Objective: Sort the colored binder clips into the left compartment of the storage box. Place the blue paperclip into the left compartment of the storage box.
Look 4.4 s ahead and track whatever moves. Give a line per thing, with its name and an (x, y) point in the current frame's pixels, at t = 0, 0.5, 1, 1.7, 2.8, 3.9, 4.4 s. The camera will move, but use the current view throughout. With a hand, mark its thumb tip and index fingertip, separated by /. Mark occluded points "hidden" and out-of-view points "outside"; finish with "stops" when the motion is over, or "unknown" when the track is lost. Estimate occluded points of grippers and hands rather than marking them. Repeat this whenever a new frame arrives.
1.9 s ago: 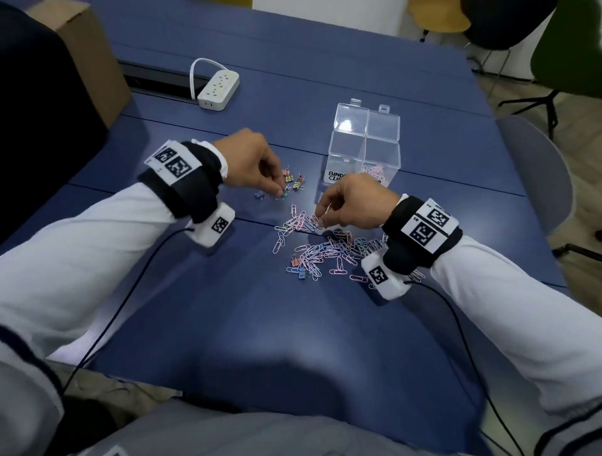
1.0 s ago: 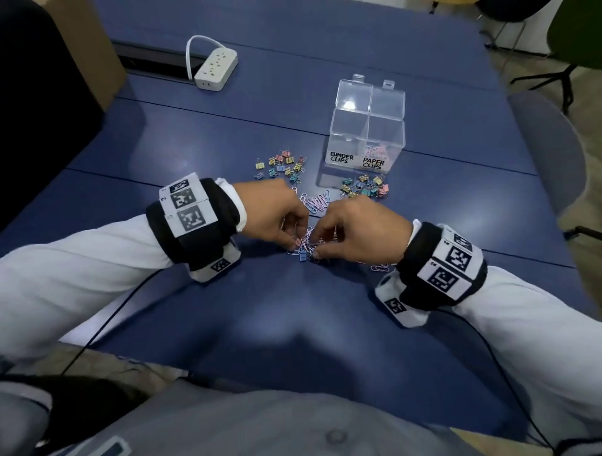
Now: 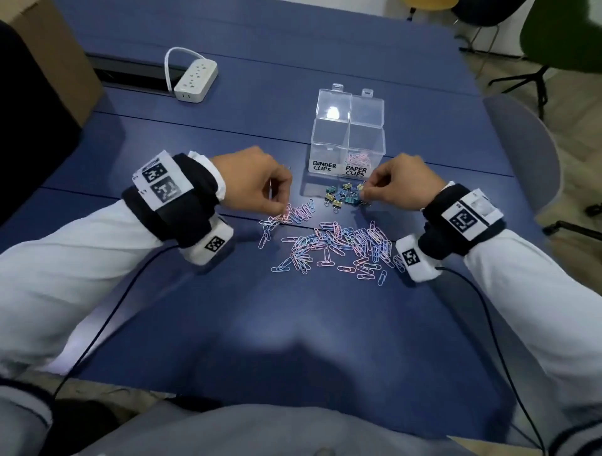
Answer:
pile of pink and blue paper clips: (337, 247) (337, 247) (333, 247) (325, 247) (324, 251) stops
left hand: (285, 209)/(280, 205) (258, 202)/(262, 187) (302, 220)/(299, 216) (264, 225)/(275, 210) (318, 245)/(326, 224) (355, 121)/(354, 117) (372, 127)/(374, 125)
right hand: (359, 194)/(368, 195) (381, 243)/(380, 231) (378, 239)/(361, 228) (354, 241)/(341, 224) (339, 239)/(333, 231) (370, 132)/(369, 117) (392, 170)/(389, 156)

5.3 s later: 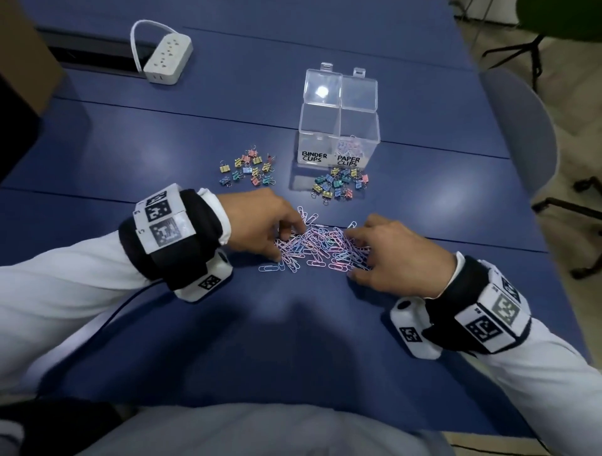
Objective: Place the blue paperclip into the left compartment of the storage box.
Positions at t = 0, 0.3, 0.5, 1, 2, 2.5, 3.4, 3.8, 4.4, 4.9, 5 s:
left hand: (285, 257)/(305, 229) (296, 262)/(316, 222) (312, 250)/(335, 221) (325, 237)/(328, 230) (367, 116)/(363, 111) (305, 207)/(320, 203) (274, 271)/(290, 226) (288, 253)/(304, 230) (301, 268)/(312, 226) (303, 234)/(307, 227) (305, 230)/(306, 225)
right hand: (346, 274)/(348, 245) (345, 264)/(336, 245) (343, 253)/(332, 247) (357, 226)/(351, 222) (392, 160)/(391, 159) (364, 249)/(346, 228) (353, 266)/(333, 233) (347, 263)/(332, 240) (323, 263)/(321, 241) (334, 243)/(327, 234) (336, 237)/(331, 228)

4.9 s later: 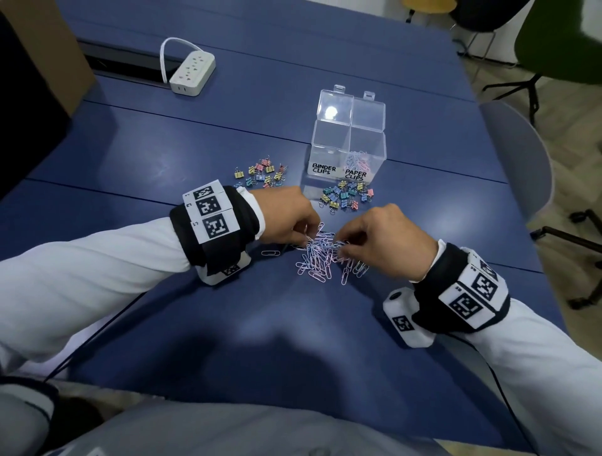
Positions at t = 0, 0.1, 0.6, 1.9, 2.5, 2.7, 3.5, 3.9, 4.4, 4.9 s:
left hand: (310, 240)/(313, 234) (312, 236)/(313, 232) (339, 168)/(337, 164) (273, 255)/(291, 221) (306, 268)/(316, 241) (311, 267)/(314, 239) (313, 221)/(320, 222) (366, 124)/(369, 119) (360, 137)/(358, 138) (275, 241)/(274, 228)
right hand: (339, 249)/(333, 241) (342, 243)/(337, 234) (369, 141)/(374, 135) (344, 262)/(335, 242) (327, 259)/(322, 244) (333, 251)/(324, 244) (381, 144)/(381, 142) (381, 139)/(376, 134) (377, 212)/(382, 204) (373, 215)/(377, 215)

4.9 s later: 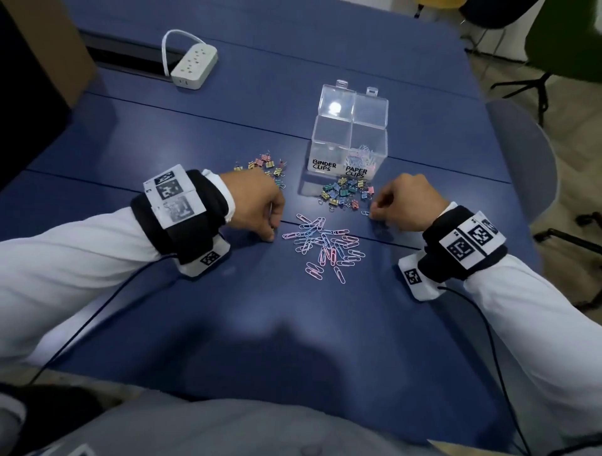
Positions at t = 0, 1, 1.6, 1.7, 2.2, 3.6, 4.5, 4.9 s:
blue paper clip: (366, 213) (369, 230) (364, 145) hidden hidden hidden hidden hidden
left hand: (272, 238)/(272, 224) (351, 164)/(351, 163) (309, 270)/(323, 231) (303, 270)/(320, 228) (310, 245)/(308, 234) (368, 125)/(357, 132) (305, 244)/(307, 233) (303, 251)/(321, 218)
right hand: (372, 213)/(376, 213) (375, 235)/(377, 234) (368, 144)/(367, 144) (345, 204)/(349, 189) (330, 257)/(328, 235) (377, 125)/(381, 120) (337, 251)/(333, 230) (316, 265)/(325, 234)

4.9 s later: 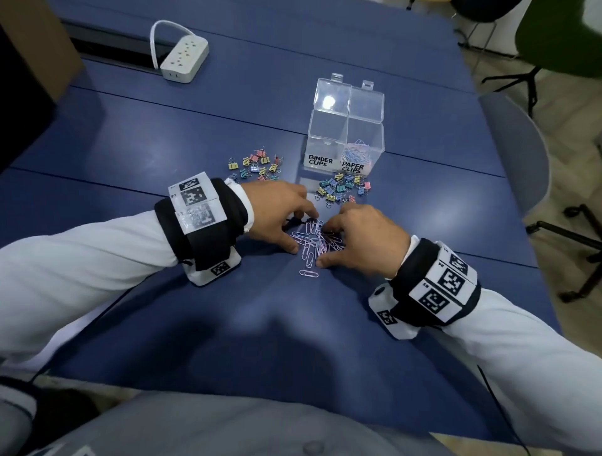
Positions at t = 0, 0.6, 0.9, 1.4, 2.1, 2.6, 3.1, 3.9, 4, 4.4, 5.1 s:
pile of pink and blue paper clips: (315, 242) (314, 243) (324, 251) (333, 250) (329, 250) (302, 246) (302, 246) (300, 245) (301, 245) (310, 248) (312, 251)
left hand: (302, 249)/(319, 214) (310, 246)/(320, 226) (309, 237)/(324, 232) (324, 243)/(326, 233) (312, 240)/(320, 238) (320, 203)/(327, 202) (363, 133)/(363, 131) (284, 241)/(291, 223) (291, 249)/(299, 230) (313, 271)/(317, 235) (295, 268)/(300, 238)
right hand: (314, 262)/(323, 230) (333, 233)/(325, 233) (354, 189)/(354, 189) (362, 127)/(367, 120) (338, 265)/(337, 239) (344, 248)/(345, 252) (345, 254)/(347, 252) (376, 133)/(380, 139) (371, 126)/(375, 131) (377, 178)/(380, 180) (339, 249)/(321, 237)

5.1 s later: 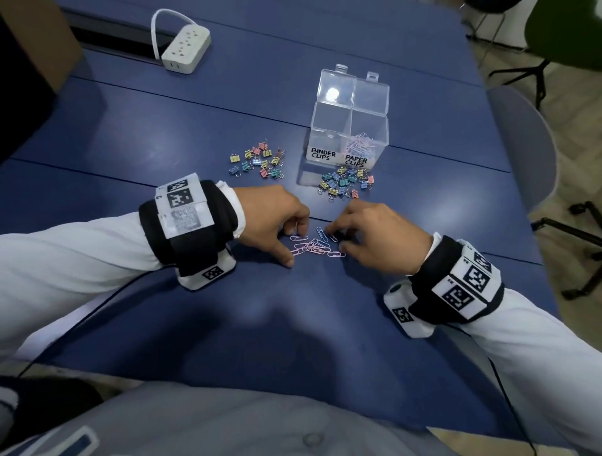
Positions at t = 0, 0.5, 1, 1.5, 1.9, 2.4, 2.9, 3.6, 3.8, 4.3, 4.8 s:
small bunch of pink paper clips: hidden hidden hidden (312, 247) (312, 247) (312, 247) (312, 244) (293, 242) stops
small bunch of pink paper clips: hidden hidden (336, 255) (336, 255) (336, 255) (336, 255) (336, 255) (336, 255) (337, 257) (335, 260) (359, 192)
left hand: (297, 262)/(302, 232) (302, 239)/(298, 237) (296, 236)/(295, 236) (334, 161)/(330, 158) (372, 123)/(366, 113) (308, 237)/(295, 226) (308, 232)/(305, 233) (287, 237)/(287, 233) (294, 244)/(306, 229) (284, 237)/(284, 236) (281, 244)/(285, 238)
right hand: (341, 244)/(323, 231) (319, 245)/(314, 242) (336, 231)/(332, 230) (369, 126)/(376, 119) (378, 169)/(382, 164) (334, 236)/(335, 230) (342, 235)/(339, 231) (355, 244)/(338, 229) (354, 254)/(326, 240) (344, 262)/(345, 261) (363, 197)/(366, 194)

